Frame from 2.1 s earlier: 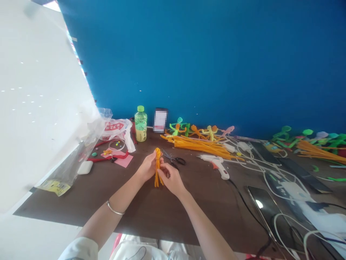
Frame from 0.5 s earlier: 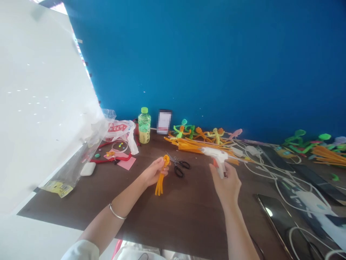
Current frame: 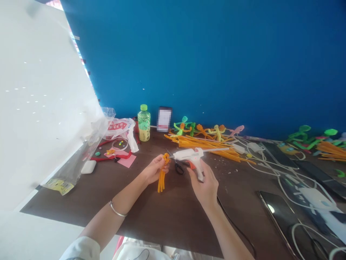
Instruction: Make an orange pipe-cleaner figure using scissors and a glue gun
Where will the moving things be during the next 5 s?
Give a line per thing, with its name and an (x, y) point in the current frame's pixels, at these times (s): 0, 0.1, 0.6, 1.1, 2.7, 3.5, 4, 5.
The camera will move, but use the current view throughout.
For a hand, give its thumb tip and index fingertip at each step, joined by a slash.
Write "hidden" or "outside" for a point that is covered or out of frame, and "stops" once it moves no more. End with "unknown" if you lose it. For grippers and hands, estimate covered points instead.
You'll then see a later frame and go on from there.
folded orange pipe-cleaner bundle: (163, 172) (163, 172) (163, 172) (162, 172) (161, 170) (163, 161) (156, 166) (156, 174)
white hot glue gun: (192, 157) (192, 158) (193, 158) (192, 157) (201, 155) (220, 155) (209, 155) (206, 154)
left hand: (164, 159)/(166, 158) (165, 160)/(166, 159) (165, 160)/(165, 159) (164, 158)/(164, 159) (162, 155)/(162, 153) (170, 164)/(168, 159) (165, 172)/(163, 169) (161, 185)/(163, 187)
right hand: (190, 169)/(199, 159) (190, 169)/(199, 159) (190, 169)/(199, 159) (190, 169)/(199, 160) (197, 163)/(200, 162) (211, 161)/(224, 158) (202, 164)/(212, 157) (203, 163)/(211, 158)

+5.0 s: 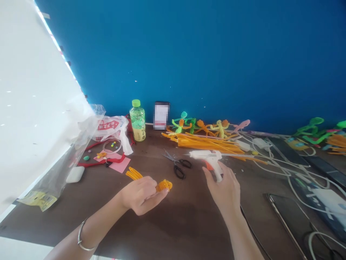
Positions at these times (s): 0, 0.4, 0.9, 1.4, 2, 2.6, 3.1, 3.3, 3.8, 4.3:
folded orange pipe-cleaner bundle: (151, 183) (152, 185) (154, 193) (157, 199) (155, 198) (156, 197) (156, 198) (157, 196) (151, 198) (150, 200)
white hot glue gun: (210, 158) (226, 175) (229, 182) stops
left hand: (157, 197)/(159, 199) (158, 202)/(155, 196) (164, 213)/(162, 202) (168, 215)/(162, 216) (168, 215)/(155, 221) (167, 214)/(158, 221) (167, 217)/(154, 224) (166, 206)/(160, 204) (154, 169)/(158, 173) (154, 170)/(157, 176)
right hand: (206, 167)/(215, 160) (222, 177)/(230, 180) (161, 202)/(158, 200) (176, 174)/(179, 188) (175, 190)/(167, 184) (175, 169)/(175, 172) unknown

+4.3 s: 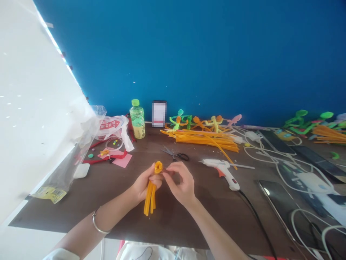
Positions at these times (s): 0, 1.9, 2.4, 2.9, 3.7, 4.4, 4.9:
folded orange pipe-cleaner bundle: (152, 188) (149, 174) (148, 174) (149, 175) (147, 175) (150, 178) (150, 178)
single long orange pipe cleaner: (224, 152) hidden (249, 135) (226, 146) (176, 169) (171, 175) (172, 173)
left hand: (154, 162)/(158, 167) (150, 153)/(151, 157) (150, 153)/(151, 158) (151, 154)/(152, 159) (151, 156)/(151, 158) (153, 162)/(156, 162) (154, 162)/(158, 162)

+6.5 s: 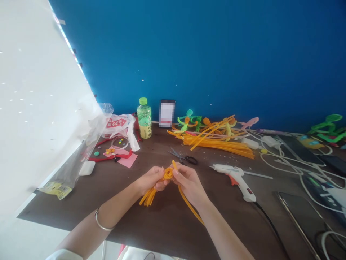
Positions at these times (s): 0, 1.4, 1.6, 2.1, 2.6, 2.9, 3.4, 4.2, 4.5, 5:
folded orange pipe-cleaner bundle: (157, 186) (160, 180) (160, 180) (158, 183) (158, 179) (157, 177) (155, 175) (157, 178) stops
white hot glue gun: (235, 176) (235, 176) (235, 176) (235, 176) (235, 176) (235, 176) (233, 172) (202, 161) (200, 163) (200, 164)
single long orange pipe cleaner: (187, 201) (187, 200) (189, 201) (194, 206) (193, 203) (190, 202) (198, 210) stops
left hand: (164, 167)/(165, 183) (168, 168)/(170, 179) (169, 171)/(170, 181) (168, 178)/(166, 189) (169, 170)/(172, 165) (167, 166)/(170, 164) (163, 163)/(167, 161) (168, 169)/(166, 168) (170, 171)/(167, 169) (171, 173)/(170, 170)
right hand: (173, 171)/(170, 174) (173, 170)/(172, 169) (172, 172)/(171, 172) (171, 179)/(168, 176) (171, 172)/(169, 170) (174, 167)/(169, 167) (213, 166)/(224, 173) (196, 171)/(206, 176) (195, 173)/(209, 181) (196, 173)/(208, 181)

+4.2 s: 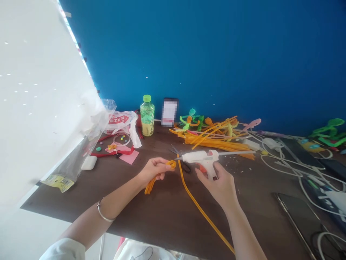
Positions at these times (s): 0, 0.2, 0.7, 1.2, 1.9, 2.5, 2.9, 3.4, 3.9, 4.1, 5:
right hand: (198, 170)/(208, 175) (197, 171)/(211, 179) (197, 171)/(210, 180) (197, 171)/(209, 180) (198, 169)/(205, 176) (201, 169)/(215, 178) (197, 170)/(207, 179) (196, 170)/(204, 175) (195, 170)/(203, 176) (195, 169)/(203, 175) (195, 170)/(205, 179)

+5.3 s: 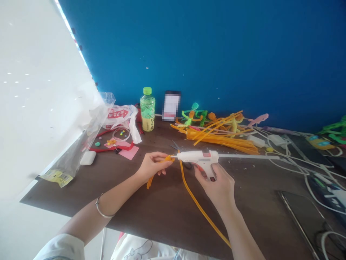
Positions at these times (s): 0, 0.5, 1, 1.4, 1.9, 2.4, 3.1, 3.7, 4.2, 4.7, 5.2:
folded orange pipe-cleaner bundle: (159, 168) (159, 169) (159, 168) (159, 169) (159, 165) (167, 173) (171, 175) (170, 178) (171, 179) (168, 168) (165, 164)
white hot glue gun: (204, 159) (204, 159) (204, 159) (204, 159) (207, 159) (206, 160) (194, 161) (195, 162) (194, 161) (207, 157) (206, 158)
left hand: (172, 162)/(169, 158) (173, 163)/(170, 159) (173, 163)/(169, 157) (173, 165)/(169, 160) (171, 164)/(168, 161) (172, 175)/(176, 174) (180, 180)/(181, 171) (180, 181)/(182, 177) (177, 181)/(183, 179) (176, 172)/(176, 164) (172, 166)/(172, 160)
right hand: (198, 167)/(207, 174) (198, 166)/(206, 174) (198, 167)/(207, 176) (197, 167)/(208, 177) (199, 166)/(208, 176) (194, 169)/(195, 161) (185, 175)/(185, 169) (183, 173)/(187, 167) (185, 171)/(189, 171) (197, 168)/(202, 166) (198, 169)/(204, 170)

